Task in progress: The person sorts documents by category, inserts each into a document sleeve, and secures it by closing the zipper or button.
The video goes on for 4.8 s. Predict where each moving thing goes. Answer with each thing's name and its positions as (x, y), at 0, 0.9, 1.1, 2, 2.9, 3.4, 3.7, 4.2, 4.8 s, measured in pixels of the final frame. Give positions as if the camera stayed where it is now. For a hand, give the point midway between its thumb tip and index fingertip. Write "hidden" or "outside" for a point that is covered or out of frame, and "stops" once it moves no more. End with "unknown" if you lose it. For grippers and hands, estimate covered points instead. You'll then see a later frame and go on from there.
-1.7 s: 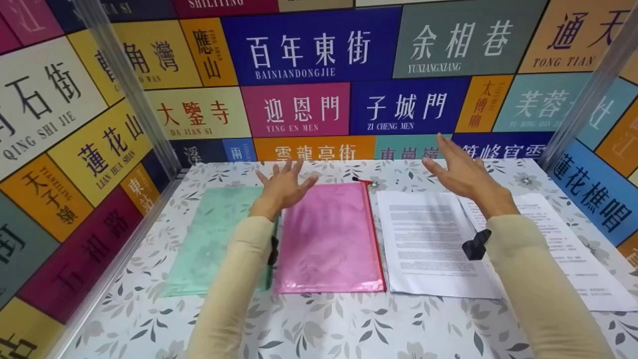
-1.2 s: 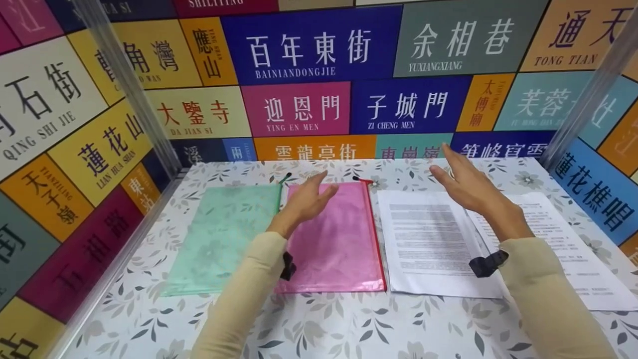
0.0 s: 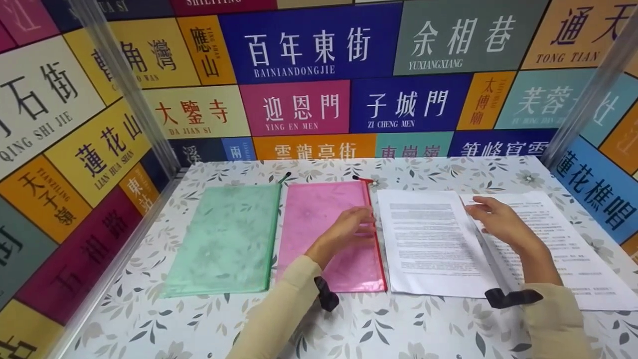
white printed paper stack: (432, 241) (432, 241) (432, 241) (430, 242) (421, 221) (427, 221) (432, 218) (440, 209) (448, 206)
left hand: (378, 205) (389, 211) (390, 210) (393, 228) (384, 212) (387, 213) (387, 213) (374, 208) (379, 220)
right hand: (475, 196) (480, 217) (481, 218) (479, 217) (469, 217) (474, 213) (476, 209) (491, 203) (498, 201)

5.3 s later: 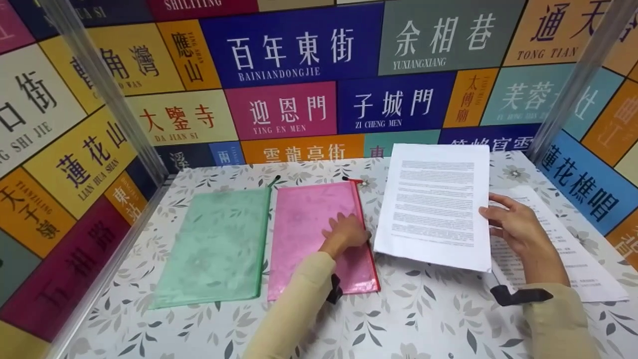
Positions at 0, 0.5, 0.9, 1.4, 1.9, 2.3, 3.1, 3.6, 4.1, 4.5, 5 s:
pink zippered document sleeve: (320, 236) (318, 237) (316, 238) (311, 239) (308, 236) stops
white printed paper stack: (436, 204) (434, 206) (433, 205) (428, 199) (415, 205) (406, 217) (409, 223) (410, 226) (400, 211) (399, 209) (395, 213)
left hand: (365, 222) (364, 221) (359, 218) (348, 214) (343, 205) (340, 204) (341, 207) (339, 207) (341, 207) stops
right hand: (485, 196) (483, 196) (484, 195) (481, 189) (466, 193) (454, 200) (454, 201) (453, 203) (446, 187) (443, 181) (434, 184)

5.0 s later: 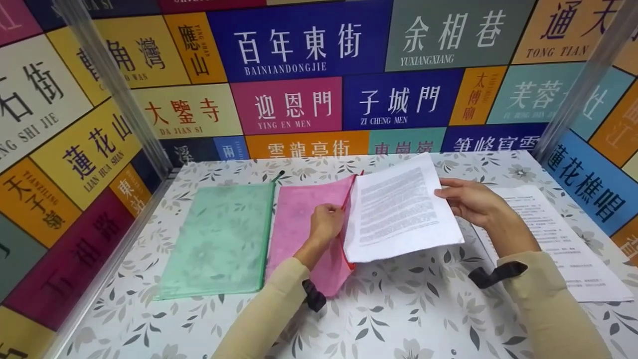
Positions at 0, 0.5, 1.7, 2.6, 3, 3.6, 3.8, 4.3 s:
white printed paper stack: (400, 210) (397, 210) (389, 224) (391, 222) (388, 219) (376, 221) (372, 222) (362, 224)
left hand: (349, 206) (352, 209) (353, 211) (359, 216) (356, 207) stops
right hand: (440, 182) (433, 175) (422, 194) (420, 187) (424, 188) (404, 194) (400, 194) (385, 196)

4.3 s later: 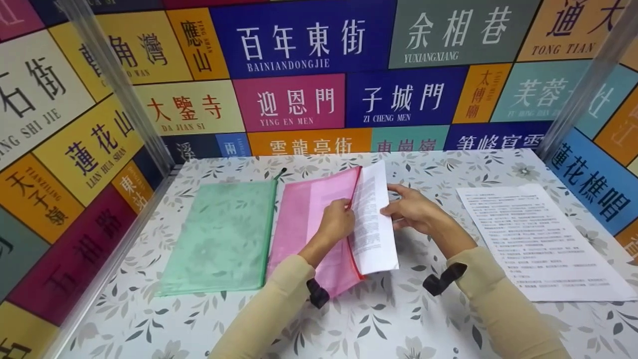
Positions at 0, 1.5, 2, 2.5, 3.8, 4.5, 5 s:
white printed paper stack: (365, 221) (333, 225) (333, 225) (332, 225) (328, 226) stops
right hand: (388, 194) (366, 199) (366, 196) (365, 200) (367, 142) (370, 158) (369, 156)

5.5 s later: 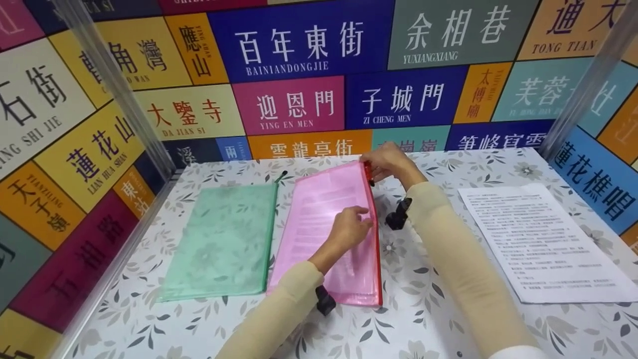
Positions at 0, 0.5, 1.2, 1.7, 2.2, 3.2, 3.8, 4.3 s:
left hand: (376, 211) (378, 190) (377, 183) (378, 178) (378, 182) (379, 217) (375, 237) (381, 265)
right hand: (368, 159) (367, 157) (366, 158) (367, 156) (369, 152) (370, 147) stops

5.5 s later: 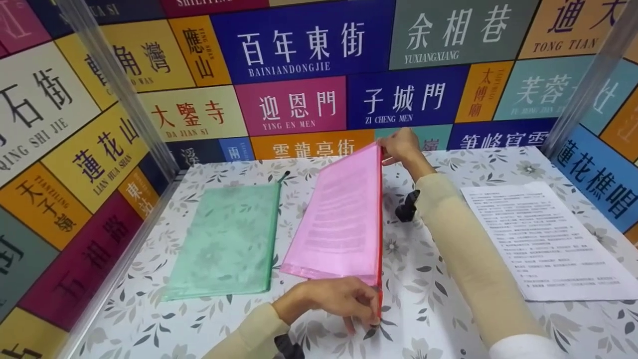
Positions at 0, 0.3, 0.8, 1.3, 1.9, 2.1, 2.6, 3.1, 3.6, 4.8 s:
pink zippered document sleeve: (339, 217) (339, 221) (341, 231) (339, 237) stops
white printed paper stack: (338, 217) (338, 221) (339, 231) (338, 235) stops
left hand: (378, 317) (385, 319) (404, 318) (388, 289) (347, 236) (331, 224) (308, 216) (284, 211) (269, 213) (275, 214)
right hand: (385, 139) (387, 145) (387, 157) (386, 174) (391, 186) (402, 189) (440, 191) (484, 194) (525, 198) (587, 229)

